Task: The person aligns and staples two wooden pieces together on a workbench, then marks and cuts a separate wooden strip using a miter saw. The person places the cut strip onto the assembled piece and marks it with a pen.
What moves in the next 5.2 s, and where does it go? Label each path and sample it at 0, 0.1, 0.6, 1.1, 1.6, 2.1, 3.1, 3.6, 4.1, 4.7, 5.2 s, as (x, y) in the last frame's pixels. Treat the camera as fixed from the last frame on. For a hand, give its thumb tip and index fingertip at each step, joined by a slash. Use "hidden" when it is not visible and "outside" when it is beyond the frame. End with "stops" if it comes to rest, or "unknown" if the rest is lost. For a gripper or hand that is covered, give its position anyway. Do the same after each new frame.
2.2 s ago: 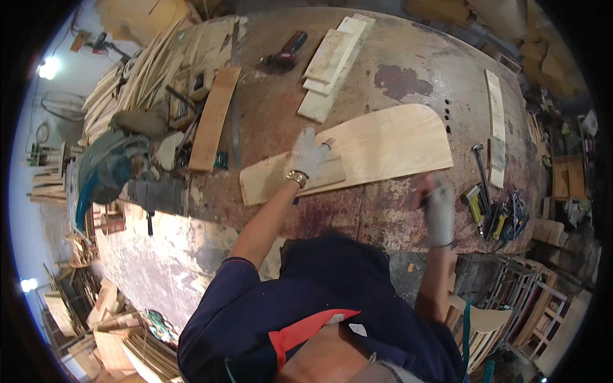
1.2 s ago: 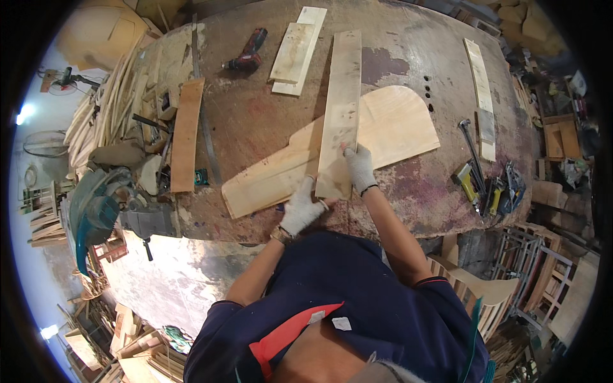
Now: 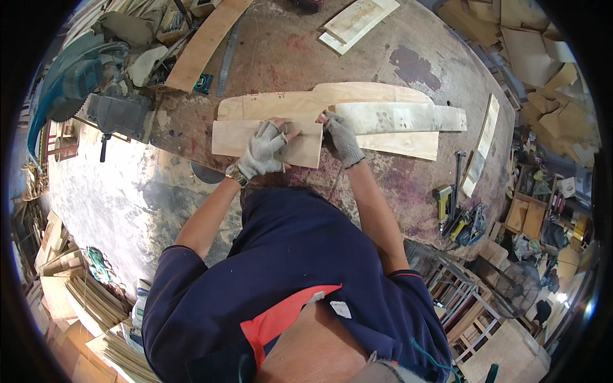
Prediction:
short wooden plank: (266, 143) (265, 143) (276, 129) (246, 131) (248, 132) (260, 130) (294, 128) (293, 126) (292, 124) (295, 129) (297, 127)
left hand: (287, 168)/(297, 130) (286, 167)/(296, 131) (309, 137)/(306, 108) (308, 132)/(304, 109) (308, 132)/(307, 104) (311, 133)/(303, 104) (310, 139)/(313, 111) (310, 138)/(312, 110) (313, 139)/(317, 107) (323, 138)/(332, 109) (326, 134)/(332, 104)
right hand: (321, 113)/(316, 121) (321, 115)/(317, 122) (352, 125)/(353, 113) (330, 99)/(334, 100) (337, 99)/(341, 98) (362, 129)/(363, 99) (354, 133)/(354, 105) stops

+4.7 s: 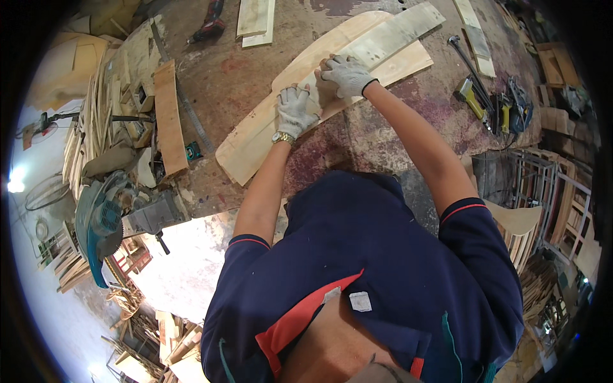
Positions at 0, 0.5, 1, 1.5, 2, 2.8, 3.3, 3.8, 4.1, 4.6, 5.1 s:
long wooden plank: (377, 45) (378, 42) (378, 41) (387, 37) (384, 41) (361, 48) stops
yellow-green pneumatic staple gun: (472, 99) (472, 99) (472, 99) (472, 99) (472, 99) (375, 104) (334, 111) (332, 112) (332, 112) (335, 108) (329, 95)
left hand: (320, 114)/(307, 86) (320, 110)/(302, 82) (321, 111)/(300, 76) (318, 111)/(299, 79) (316, 111)/(298, 80) (327, 109)/(310, 77) (326, 102)/(314, 71) (330, 104)/(314, 71) (325, 98)/(311, 69) (302, 104)/(289, 89) (302, 106)/(292, 93)
right hand: (342, 93)/(320, 74) (341, 88)/(323, 70) (342, 90)/(320, 70) (337, 89)/(319, 73) (397, 69)/(405, 56) (378, 102)/(381, 101) (336, 110)/(341, 94) (336, 110)/(341, 93) (336, 111)/(342, 95) (337, 108)/(342, 90) (333, 95)/(334, 78)

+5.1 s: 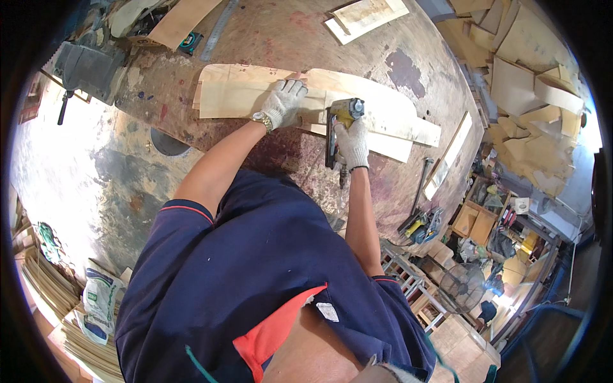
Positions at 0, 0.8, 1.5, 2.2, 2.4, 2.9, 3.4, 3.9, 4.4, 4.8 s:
short wooden plank: (262, 101) (261, 101) (261, 100) (249, 109) (252, 94) (251, 94) (253, 93) (252, 94) (252, 95) (244, 94)
long wooden plank: (390, 118) (390, 118) (390, 118) (395, 107) (386, 90) (384, 89) (385, 88) (385, 87) (385, 87) (380, 90)
yellow-green pneumatic staple gun: (342, 124) (338, 115) (335, 131) (366, 174) (355, 162) (333, 117) (334, 96) (330, 85) (330, 98) (333, 117)
left hand: (296, 104)/(302, 88) (297, 112)/(303, 87) (297, 99)/(307, 86) (280, 106)/(281, 99) (285, 84)/(278, 67) (291, 84)/(282, 69) (292, 83)/(283, 70) (292, 85)/(284, 71) (291, 85)/(285, 69) (310, 127)/(308, 110)
right hand: (335, 123)/(345, 113) (334, 115)/(343, 101) (330, 131)/(340, 119) (357, 167)/(362, 163) (347, 155)/(350, 151) (326, 117)/(332, 109) (326, 96)/(334, 89) (325, 85)/(328, 80) (327, 102)/(331, 91) (322, 112)/(328, 107)

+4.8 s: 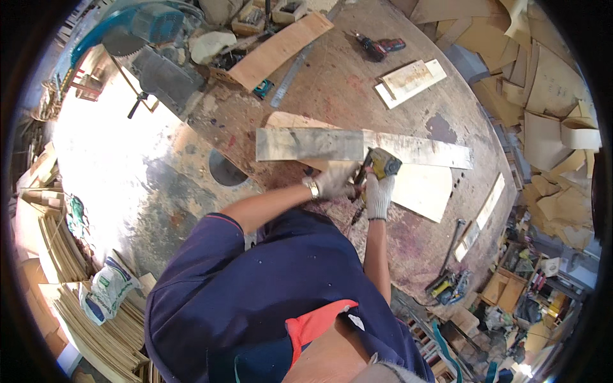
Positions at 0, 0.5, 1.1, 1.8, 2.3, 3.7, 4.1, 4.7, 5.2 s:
yellow-green pneumatic staple gun: (376, 172) (364, 160) (353, 172) (350, 187) (349, 174) (383, 190) (382, 191) (378, 192) (374, 190)
strip of metal staples: hidden hidden hidden hidden outside (374, 157) (379, 164) stops
left hand: (355, 181)/(356, 166) (331, 170)/(319, 174) (259, 7)/(255, 7) (269, 4)/outside (242, 0)/(244, 1) (376, 163)/(377, 161) (376, 175)/(380, 156) (371, 175)/(390, 138) (371, 174)/(388, 116)
right hand: (367, 168)/(373, 164) (355, 154)/(359, 155) (346, 165)/(354, 164) (343, 179)/(356, 183) (341, 166)/(351, 169) (396, 190)/(378, 178) (395, 192)/(379, 180) (388, 191)/(374, 179) (384, 189)/(374, 174)

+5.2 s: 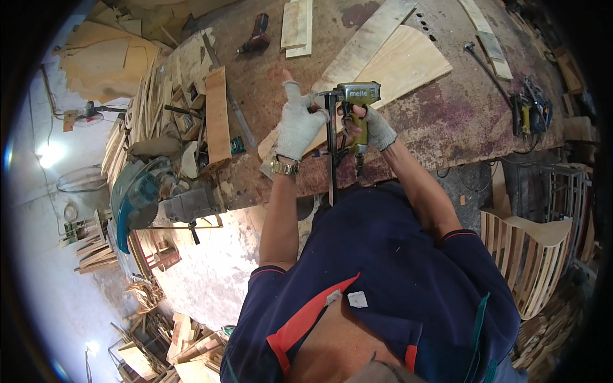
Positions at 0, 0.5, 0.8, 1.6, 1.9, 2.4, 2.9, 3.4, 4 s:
short wooden plank: (278, 149) (278, 149) (278, 149) (278, 149) (278, 149) (278, 149) (278, 149) (278, 149) (301, 140)
yellow-green pneumatic staple gun: (353, 115) (355, 119) (354, 120) (353, 118) (356, 121) (349, 128) (335, 138) (330, 155) (347, 85)
left hand: (324, 112)/(280, 73) (323, 114)/(284, 75) (328, 122)/(287, 83) (332, 116)/(307, 77) (328, 131)/(298, 97) (338, 122)/(309, 100) (314, 117)/(313, 109) (309, 141)/(308, 141) (308, 93)/(297, 89)
right hand: (355, 106)/(340, 106) (357, 107)/(343, 112) (354, 111)/(341, 116) (359, 104)/(343, 110) (364, 100)/(348, 107) (358, 107)/(346, 119) (336, 117)/(324, 132) (329, 164)/(355, 176) (351, 84)/(355, 85)

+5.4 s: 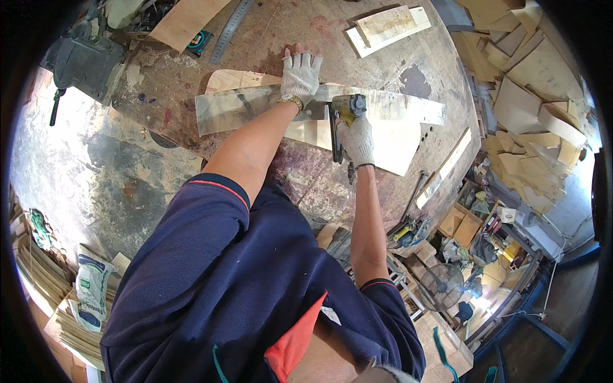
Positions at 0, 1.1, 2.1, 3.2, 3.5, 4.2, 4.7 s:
short wooden plank: (262, 105) (262, 109) (245, 143) (261, 126) (264, 123) (287, 130) (285, 128)
long wooden plank: (395, 106) (392, 110) (372, 120) (381, 157) (387, 155) stops
yellow-green pneumatic staple gun: (346, 120) (389, 209) (382, 214) stops
left hand: (312, 72)/(317, 49) (293, 119)/(296, 80) (180, 179)/(186, 136) (190, 103)/(184, 102) (180, 104)/(181, 103) (163, 85)/(169, 86) (161, 83)/(166, 83)
right hand: (339, 120)/(351, 112) (380, 210)/(391, 210) (332, 115)/(318, 111) (386, 146)/(377, 152) (412, 172)/(397, 166) (417, 168)/(404, 163) (414, 168)/(402, 160)

